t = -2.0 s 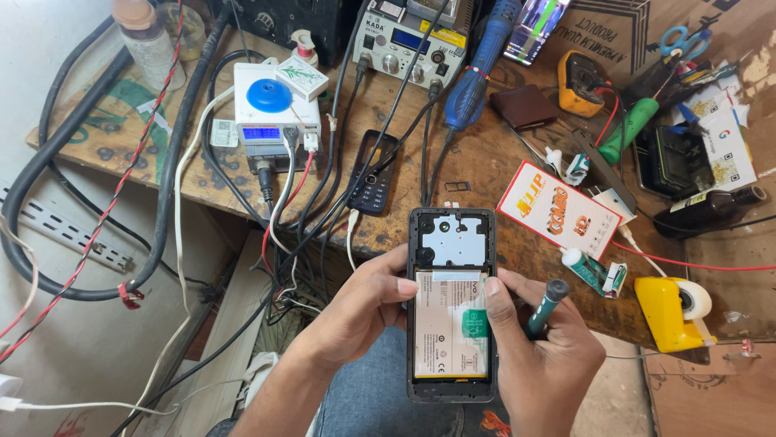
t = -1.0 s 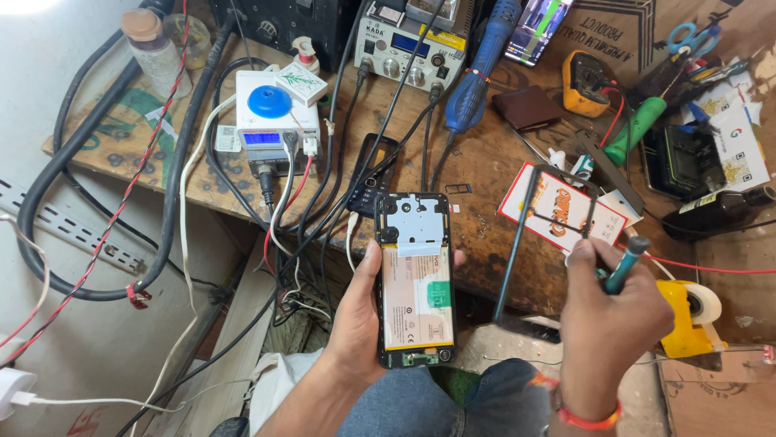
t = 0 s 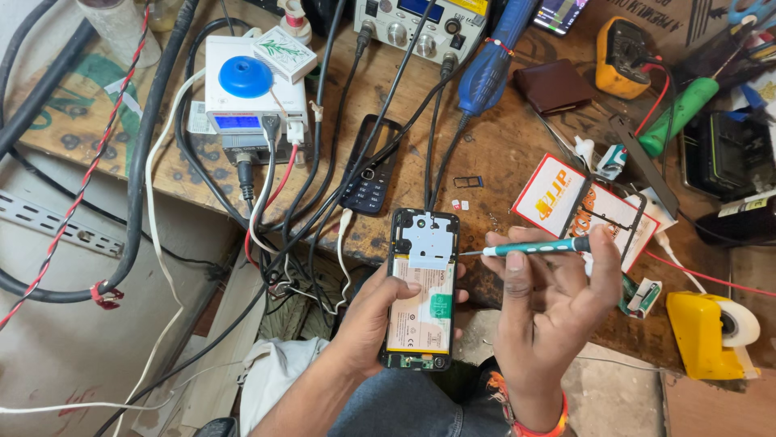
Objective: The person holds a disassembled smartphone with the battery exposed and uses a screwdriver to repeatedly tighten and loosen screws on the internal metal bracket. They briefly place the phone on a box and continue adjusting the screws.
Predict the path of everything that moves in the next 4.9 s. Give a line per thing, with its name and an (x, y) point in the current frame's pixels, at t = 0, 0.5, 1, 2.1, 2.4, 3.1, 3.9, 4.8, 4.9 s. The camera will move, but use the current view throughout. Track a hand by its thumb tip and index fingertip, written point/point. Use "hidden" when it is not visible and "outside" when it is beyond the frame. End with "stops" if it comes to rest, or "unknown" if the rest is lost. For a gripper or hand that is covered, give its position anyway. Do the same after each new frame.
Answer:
teal precision screwdriver: (533, 248) (509, 251) (494, 250) (518, 238) (510, 240) (492, 239) (503, 261) (480, 257) (484, 260)
right hand: (517, 261)/(608, 234) (494, 266)/(565, 237) (477, 263)/(536, 222) (495, 250)/(575, 213) (489, 251)/(559, 213) (483, 255)/(532, 208) (499, 277)/(521, 257) (484, 261)/(528, 271) (476, 270)/(509, 262)

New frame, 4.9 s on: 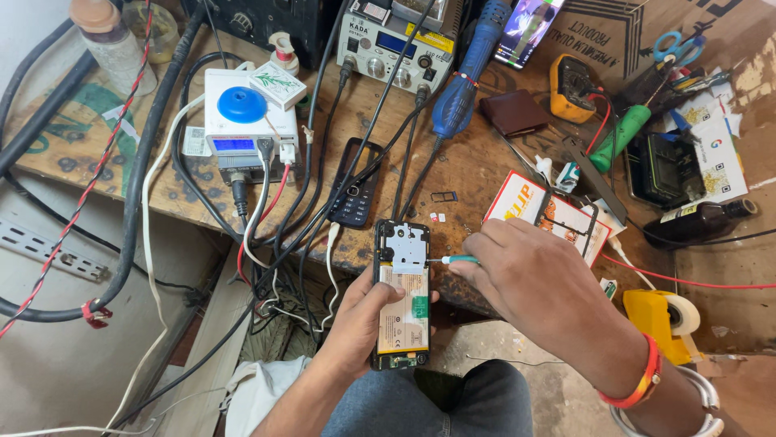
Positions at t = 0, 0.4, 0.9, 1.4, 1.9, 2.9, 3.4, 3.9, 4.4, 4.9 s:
teal precision screwdriver: (461, 259) (459, 260) (457, 258) (447, 260) (488, 239) (437, 263) (432, 263) hidden hidden hidden
right hand: (454, 266)/(482, 259) (457, 276)/(483, 254) (464, 265)/(490, 255) (460, 272)/(492, 266) (489, 255)/(481, 230) (423, 273)/(424, 255) (416, 272)/(420, 258) (409, 263)/(446, 265) (402, 269)/(418, 255) (399, 273)/(438, 261)

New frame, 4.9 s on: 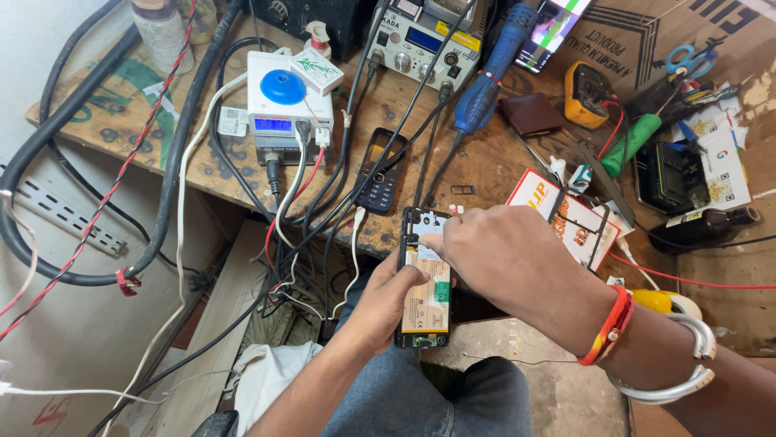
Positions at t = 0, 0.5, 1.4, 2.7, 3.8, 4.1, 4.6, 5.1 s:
teal precision screwdriver: hidden hidden hidden hidden (509, 216) (511, 222) (516, 218) (555, 266)
right hand: (430, 256)/(467, 246) (444, 260)/(446, 238) (439, 249)/(460, 246) (446, 258)/(454, 242) (516, 222)/(515, 207) (514, 231)/(502, 211) (524, 229)/(511, 209) (533, 264)/(559, 272)

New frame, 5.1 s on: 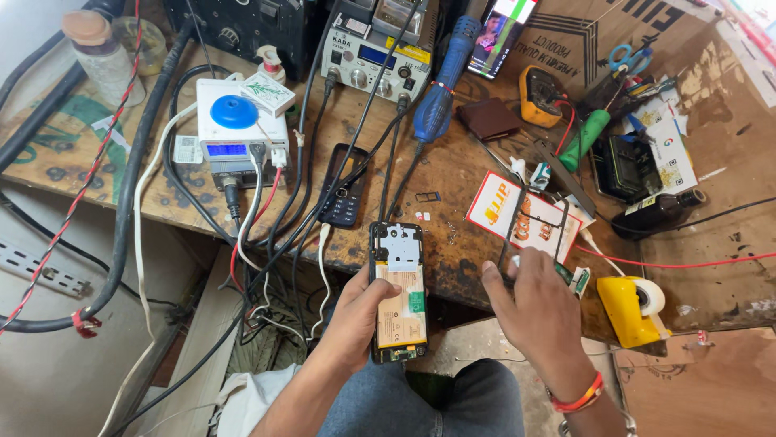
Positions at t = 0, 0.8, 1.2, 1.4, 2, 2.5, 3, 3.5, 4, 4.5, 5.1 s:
teal precision screwdriver: (514, 263) (464, 252) (465, 250) (455, 247) (439, 237) (433, 235) (440, 235) (440, 235) (432, 226) (425, 218) (416, 232)
right hand: (493, 264)/(519, 269) (448, 253)/(452, 238) (449, 253)/(452, 239) (446, 251)/(447, 237) (429, 247)/(447, 231) (436, 242)/(470, 241) (428, 248)/(458, 229) (426, 246)/(456, 226) (442, 238)/(443, 232) (415, 240)/(435, 221) (411, 241)/(423, 225)

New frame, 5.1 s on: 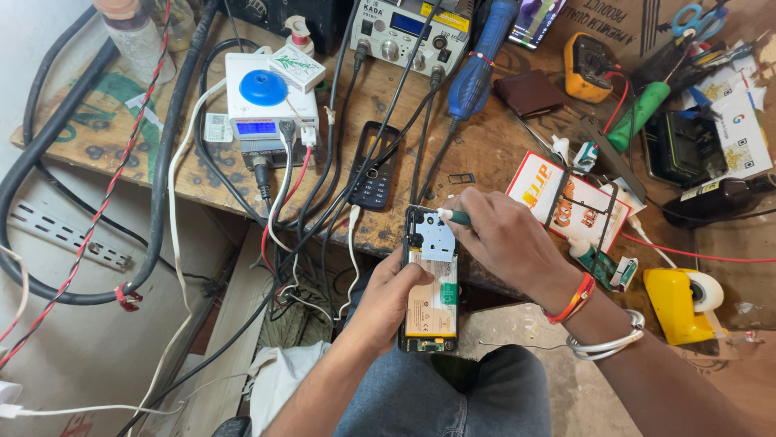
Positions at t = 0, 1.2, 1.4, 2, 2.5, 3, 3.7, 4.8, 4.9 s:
opened smartphone with exposed battery: (430, 279) (431, 279) (432, 278) (433, 277) (437, 275) (438, 281) (447, 283) (445, 293) (445, 294)
black phone mid-frame: (576, 225) (576, 225) (576, 225) (576, 225) (576, 225) (584, 215) (451, 282) (456, 292) (458, 293)
teal precision screwdriver: (453, 216) (497, 192) (512, 169) (507, 145) stops
left hand: (425, 274)/(437, 256) (425, 272)/(441, 248) (424, 271)/(440, 248) (425, 272)/(441, 245) (431, 273)/(442, 245) (399, 255)/(443, 245) (402, 251)/(454, 248) (405, 254)/(460, 258) (406, 256)/(458, 260)
right hand: (447, 225)/(461, 209) (480, 198)/(505, 195) (498, 183)/(517, 184) (531, 148)/(540, 127) (530, 252)/(623, 228) (547, 260)/(636, 219) (419, 359)/(516, 290) (480, 369)/(469, 351) (482, 368)/(471, 353)

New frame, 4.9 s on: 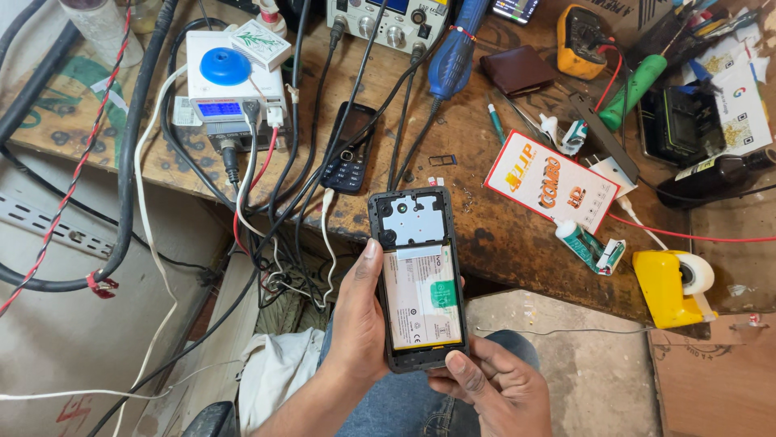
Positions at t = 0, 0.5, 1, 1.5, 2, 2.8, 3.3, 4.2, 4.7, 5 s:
opened smartphone with exposed battery: (418, 280) (414, 280) (447, 338) (444, 376) (418, 374) (415, 371) (411, 371) (389, 347) (459, 383) (461, 389)
black phone mid-frame: (418, 280) (415, 280) (448, 337) (444, 369) (420, 369) (417, 367) (413, 367) (391, 347) (461, 379) (463, 385)
left hand: (368, 243)/(427, 246) (364, 249)/(418, 243) (321, 333)/(394, 313) (425, 373)/(421, 376) (390, 360)/(391, 366) (385, 339)/(394, 354) (378, 342)/(388, 354) (303, 330)/(322, 325) (414, 375)/(421, 384) (424, 382)/(429, 385)
right hand: (459, 356)/(452, 339) (445, 361)/(437, 344) (520, 304)/(497, 297) (456, 347)/(447, 350) (456, 357)/(449, 360) (455, 351)/(443, 353) (452, 350)/(442, 359) (466, 339)/(445, 346) (496, 337)/(479, 340) (497, 338)/(481, 344)

